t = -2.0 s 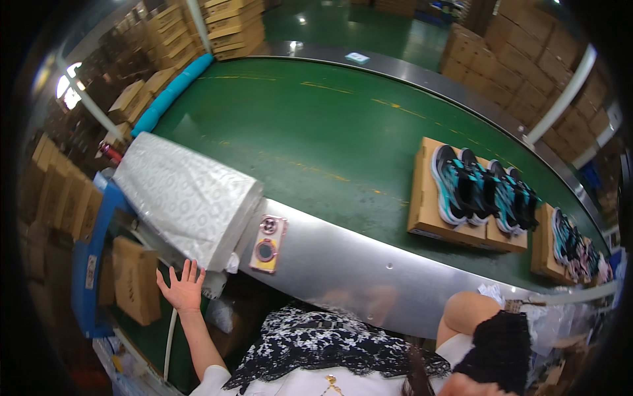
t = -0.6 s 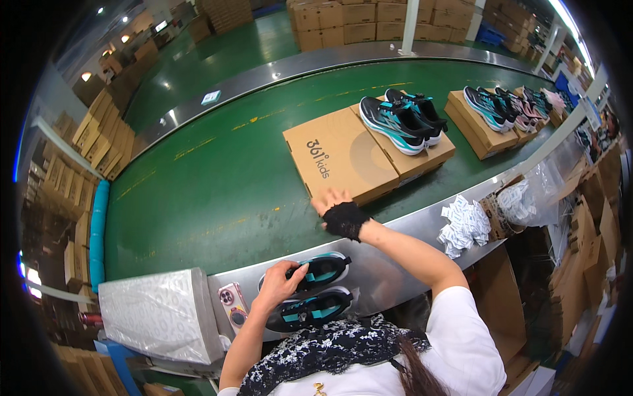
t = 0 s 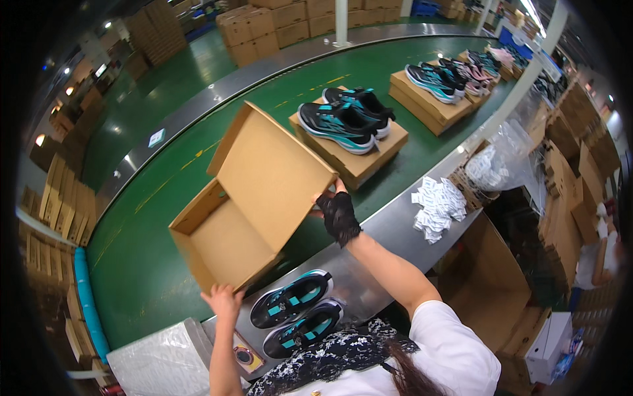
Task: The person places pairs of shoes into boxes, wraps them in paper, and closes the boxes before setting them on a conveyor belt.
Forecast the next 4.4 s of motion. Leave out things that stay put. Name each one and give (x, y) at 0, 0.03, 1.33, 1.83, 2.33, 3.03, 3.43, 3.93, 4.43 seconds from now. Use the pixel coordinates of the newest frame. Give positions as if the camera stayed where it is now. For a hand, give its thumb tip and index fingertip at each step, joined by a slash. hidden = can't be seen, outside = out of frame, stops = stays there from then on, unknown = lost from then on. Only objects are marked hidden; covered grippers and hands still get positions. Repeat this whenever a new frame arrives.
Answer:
brown cardboard shoebox: (252, 203) (255, 206) (289, 203) stops
black and teal sneaker: (303, 330) (303, 330) (303, 330) (303, 330) (303, 330) (303, 330) (303, 330) (250, 251) hidden
white patterned wrapping paper sheet: (158, 364) (158, 364) (158, 364) (170, 372) (116, 334) (269, 224) (292, 213) (284, 210) (242, 216)
small white desiccant packet: hidden hidden (359, 252) (220, 278) (220, 278) hidden hidden hidden hidden
left hand: (245, 292)/(235, 283) (243, 292)/(234, 284) (190, 359)/(185, 358) (190, 376)/(190, 379) (114, 332)/(122, 329) (225, 285)/(201, 269) (208, 284)/(214, 287) (174, 280)/(178, 288) (219, 257)/(211, 247)
right hand: (316, 200)/(322, 182) (326, 200)/(330, 189) (354, 249)/(353, 244) (352, 240)/(351, 228) (301, 274)/(291, 250) (407, 144)/(405, 148) (349, 300)/(349, 287) (281, 277)/(290, 280) (257, 268)/(253, 260)

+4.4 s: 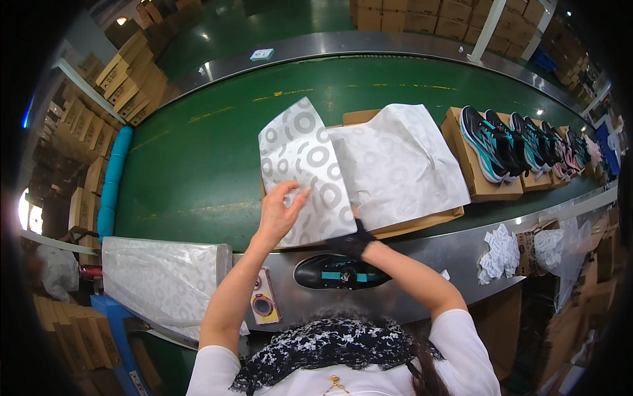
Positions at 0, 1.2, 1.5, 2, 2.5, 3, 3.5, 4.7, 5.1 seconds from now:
brown cardboard shoebox: (368, 173) (368, 173) (368, 173) (303, 175) (282, 189) (197, 226) (147, 309) hidden hidden
black and teal sneaker: (341, 272) (291, 218) (296, 177) hidden hidden hidden hidden hidden hidden
white patterned wrapping paper sheet: (361, 170) (346, 179) (346, 179) hidden hidden hidden hidden hidden hidden
left hand: (306, 196)/(301, 182) (287, 242)/(274, 226) (293, 173)/(298, 183) (242, 206)/(258, 204) (255, 196)/(276, 196) (164, 262)/(183, 246) (140, 344)/(148, 323) outside outside
right hand: (329, 223)/(328, 213) (354, 269)/(352, 237) (361, 277)/(359, 258) (374, 220)/(361, 202) (357, 204)/(333, 178) unknown

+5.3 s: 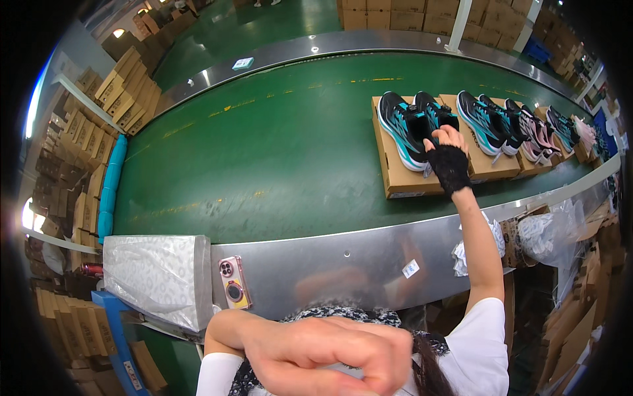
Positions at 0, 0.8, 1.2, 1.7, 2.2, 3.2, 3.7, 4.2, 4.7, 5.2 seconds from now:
brown cardboard shoebox: (415, 158) (415, 158) (415, 158) (415, 158) (415, 158) (399, 145) (372, 156) (345, 169) stops
black and teal sneaker: (402, 131) (323, 231) (313, 283) (307, 289) (304, 275) (302, 292) stops
black and teal sneaker: (435, 119) (350, 209) (361, 273) (313, 244) (306, 236) (300, 257) stops
white patterned wrapping paper sheet: (153, 279) (153, 279) (153, 279) (153, 279) (153, 279) (153, 279) (153, 279) (153, 279) (149, 273) (127, 261)
small white desiccant packet: (410, 268) (410, 268) (410, 268) (410, 268) (410, 268) (410, 268) (410, 268) (418, 269) (406, 271) (345, 165)
left hand: outside (309, 233)/(305, 215) (297, 230)/(295, 230) (300, 268)/(292, 255) (285, 256)/(278, 250) (305, 263)/(297, 253) (308, 229)/(297, 202) (243, 248)/(234, 235) (184, 290)/(181, 291) (119, 263)/(123, 264)
right hand: (428, 145)/(437, 136) (364, 231)/(369, 219) (337, 263)/(347, 255) (328, 281)/(332, 273) (309, 264)/(311, 255) (399, 193)/(394, 167) (432, 203)/(449, 181) (426, 263)/(431, 254) (409, 268)/(412, 266) (354, 204)/(360, 177)

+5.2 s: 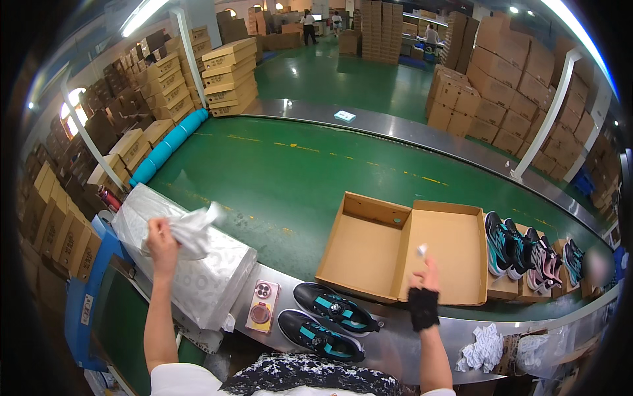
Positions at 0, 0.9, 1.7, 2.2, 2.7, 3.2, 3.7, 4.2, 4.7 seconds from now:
brown cardboard shoebox: (404, 250) (404, 250) (404, 250) (404, 250) (404, 250) (404, 250) (404, 250) (374, 226) (347, 225)
black and teal sneaker: (320, 337) (320, 337) (310, 309) (340, 244) hidden hidden hidden hidden hidden
black and teal sneaker: (336, 309) (336, 309) (336, 309) (336, 309) (336, 309) (326, 302) (330, 222) (367, 244) hidden
white patterned wrapping paper sheet: (188, 233) (412, 240) (402, 251) (398, 227) (376, 236) (372, 229) (372, 229) (372, 229) hidden
left hand: (162, 224)/(165, 228) (306, 240)/(290, 217) (284, 218)/(276, 220) (322, 205)/(323, 205) (340, 265)/(343, 245) (310, 313)/(314, 284) (321, 220)/(320, 222) (311, 225)/(317, 229) (308, 226)/(318, 234)
right hand: (407, 281)/(420, 262) (523, 303)/(521, 298) (336, 324)/(347, 324) (345, 249)/(352, 247) (386, 302)/(393, 292) (349, 323)/(357, 301) (356, 318)/(357, 303) (385, 283)/(397, 263) (385, 272)/(373, 247)

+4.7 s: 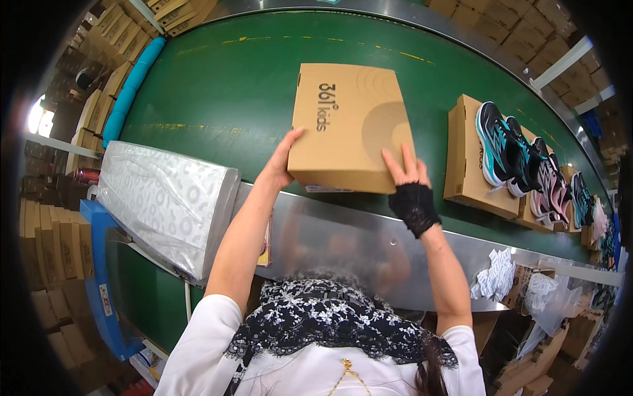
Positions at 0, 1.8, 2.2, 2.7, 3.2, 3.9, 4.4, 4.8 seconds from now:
brown cardboard shoebox: (351, 127) (151, 268) (163, 374) (163, 374) hidden hidden hidden hidden
brown cardboard shoebox: (480, 173) (480, 173) (480, 173) (480, 173) (480, 173) (465, 163) (443, 162) (427, 153)
black and teal sneaker: (494, 144) (488, 141) (470, 165) (388, 286) (351, 273) (348, 284) stops
black and teal sneaker: (517, 153) (521, 151) (504, 194) (442, 268) (378, 243) (358, 231) (352, 239) (400, 273)
left hand: (299, 131)/(314, 138) (140, 287)/(150, 270) (189, 250)/(187, 242) (380, 198)/(368, 196) (346, 227)/(340, 214) (317, 206)/(318, 202) (309, 208)/(314, 206) (399, 213)/(393, 178)
right hand: (402, 183)/(386, 152) (485, 155)/(500, 143) (474, 167)/(486, 161) (403, 271)/(422, 239) (356, 287)/(359, 268) (440, 201)/(451, 169) (453, 220)/(477, 191) (436, 223)/(457, 192)

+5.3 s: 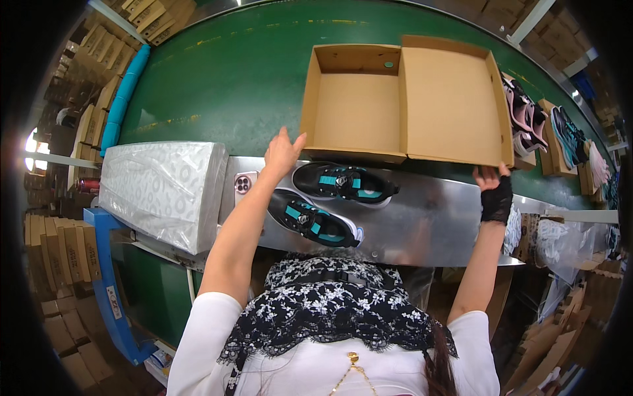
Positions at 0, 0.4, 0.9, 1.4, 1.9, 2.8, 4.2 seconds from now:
brown cardboard shoebox: (405, 104) (390, 109) (390, 109) (390, 109) (390, 109) (387, 106) (346, 100)
black and teal sneaker: (314, 219) (314, 219) (311, 219) (291, 204) (291, 202) (296, 213) (296, 213)
white patterned wrapping paper sheet: (161, 193) (161, 193) (161, 193) (161, 193) (161, 193) (162, 193) (389, 50)
small white desiccant packet: hidden hidden hidden hidden (485, 238) (320, 122) hidden
left hand: (303, 136)/(289, 127) (356, 178)/(339, 172) (299, 210)/(293, 205) (268, 172)/(262, 180) (274, 174)/(266, 180) (178, 203)/(173, 204) (315, 124)/(308, 96)
right hand: (502, 167)/(497, 158) (480, 224)/(488, 223) (473, 231)/(487, 229) (479, 234)/(491, 233) (484, 238)/(486, 237) (374, 168)/(364, 155) (497, 112)/(497, 115)

